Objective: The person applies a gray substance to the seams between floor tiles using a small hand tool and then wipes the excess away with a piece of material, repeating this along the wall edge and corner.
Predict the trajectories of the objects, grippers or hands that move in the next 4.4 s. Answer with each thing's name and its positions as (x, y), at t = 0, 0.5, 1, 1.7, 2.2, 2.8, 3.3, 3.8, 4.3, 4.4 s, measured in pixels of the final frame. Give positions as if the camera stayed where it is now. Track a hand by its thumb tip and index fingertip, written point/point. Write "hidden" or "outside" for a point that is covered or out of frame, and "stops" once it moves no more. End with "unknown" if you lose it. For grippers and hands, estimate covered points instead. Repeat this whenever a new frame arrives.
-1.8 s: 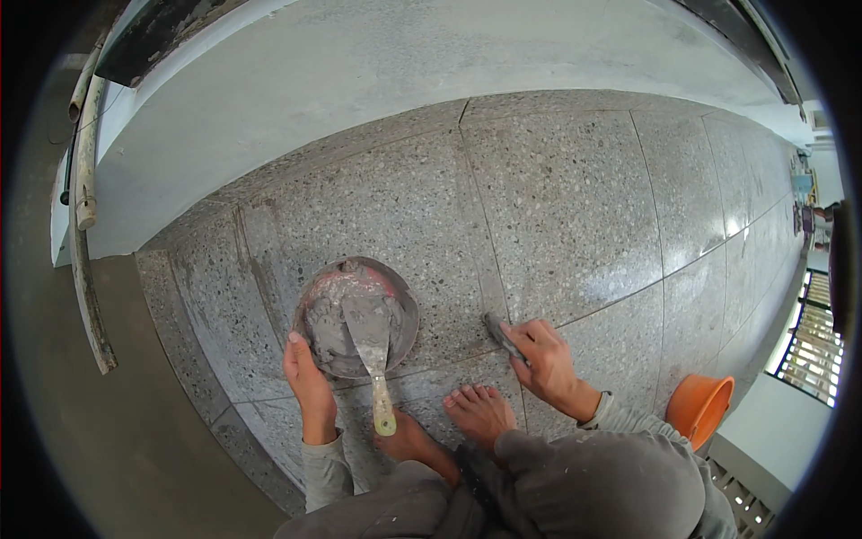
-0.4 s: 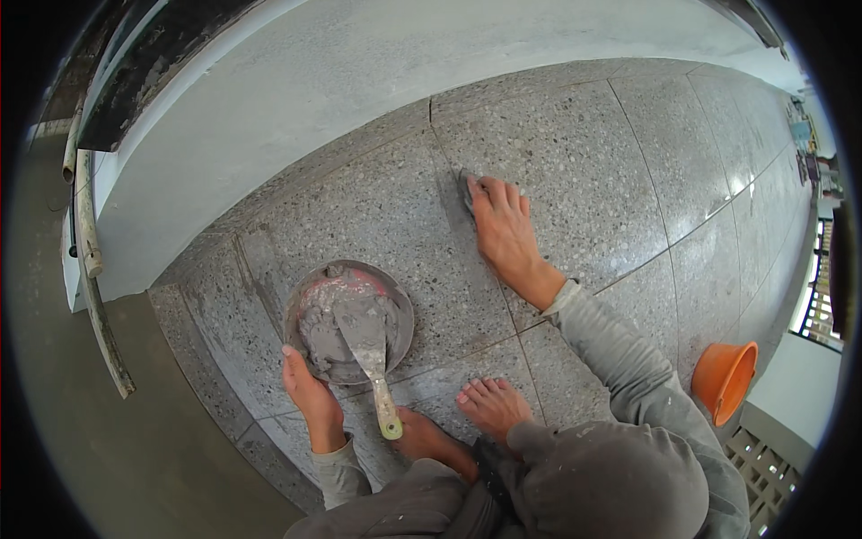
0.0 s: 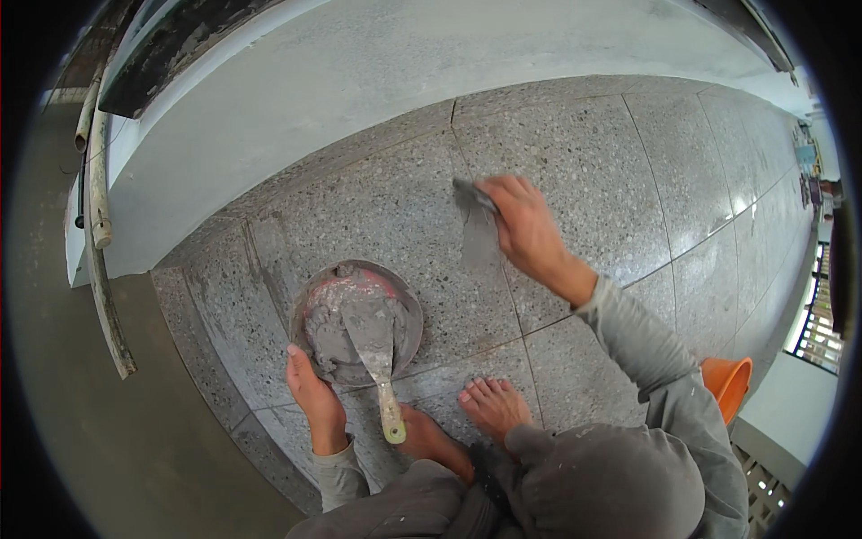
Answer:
round bowl of gray grout: (356, 323) (358, 318) (357, 314) (405, 312) (453, 329) (418, 340) (402, 337) (395, 332) (383, 336) (380, 341)
putty knife with green handle: (380, 368) (380, 364) (379, 363) (417, 363) (456, 383) (420, 391) (408, 388) (404, 386) (395, 389) (393, 395)
small dark rubber grout spreader: (474, 195) (521, 316) (537, 369) (538, 324) (495, 361) (642, 316) (639, 315) (602, 329) (617, 327) (659, 289)
left hand: (291, 340)/(307, 321) (286, 340)/(304, 320) (283, 336)/(299, 316) (322, 320)/(350, 306) (370, 307)/(406, 300) (342, 324)/(372, 310) (323, 326)/(347, 314) (318, 325)/(343, 310) (301, 335)/(326, 314) (296, 340)/(322, 316)
right hand: (506, 211)/(485, 184) (538, 332)/(521, 310) (552, 382)/(533, 363) (552, 339)/(538, 305) (522, 360)/(514, 349) (642, 325)/(644, 307) (644, 328)/(651, 308) (619, 343)/(618, 317) (638, 338)/(631, 319) (663, 311)/(664, 285)

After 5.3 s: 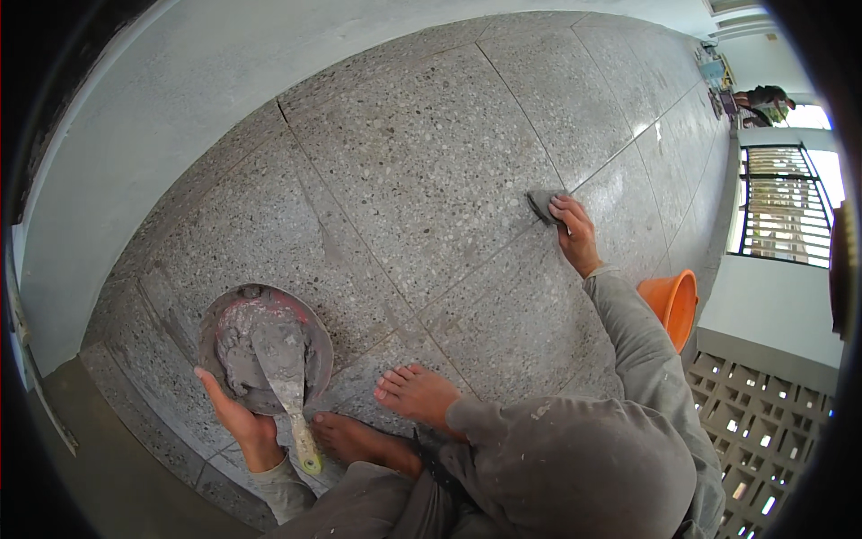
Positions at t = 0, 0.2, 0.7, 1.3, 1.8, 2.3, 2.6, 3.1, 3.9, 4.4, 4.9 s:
round bowl of gray grout: (267, 349) (267, 352) (269, 342) (268, 351) (268, 351) (275, 346) (276, 352) (269, 356) (257, 363) (252, 373) hidden
putty knife with green handle: (290, 396) (293, 397) (293, 389) (293, 397) (292, 397) (299, 395) (303, 400) (297, 404) (288, 410) (286, 417) hidden
small dark rubber grout spreader: (544, 205) (547, 236) (512, 251) (538, 225) (558, 205) (570, 185) (492, 249) (448, 291) (426, 340) (452, 329) (419, 314)
right hand: (562, 218)/(553, 205) (572, 236)/(561, 224) (538, 268)/(524, 246) (552, 239)/(552, 214) (570, 218)/(566, 198) (578, 196)/(573, 178) (519, 260)/(506, 241) (478, 308)/(456, 297) (456, 337)/(433, 321) (483, 332)/(461, 322) (448, 331)/(425, 310)

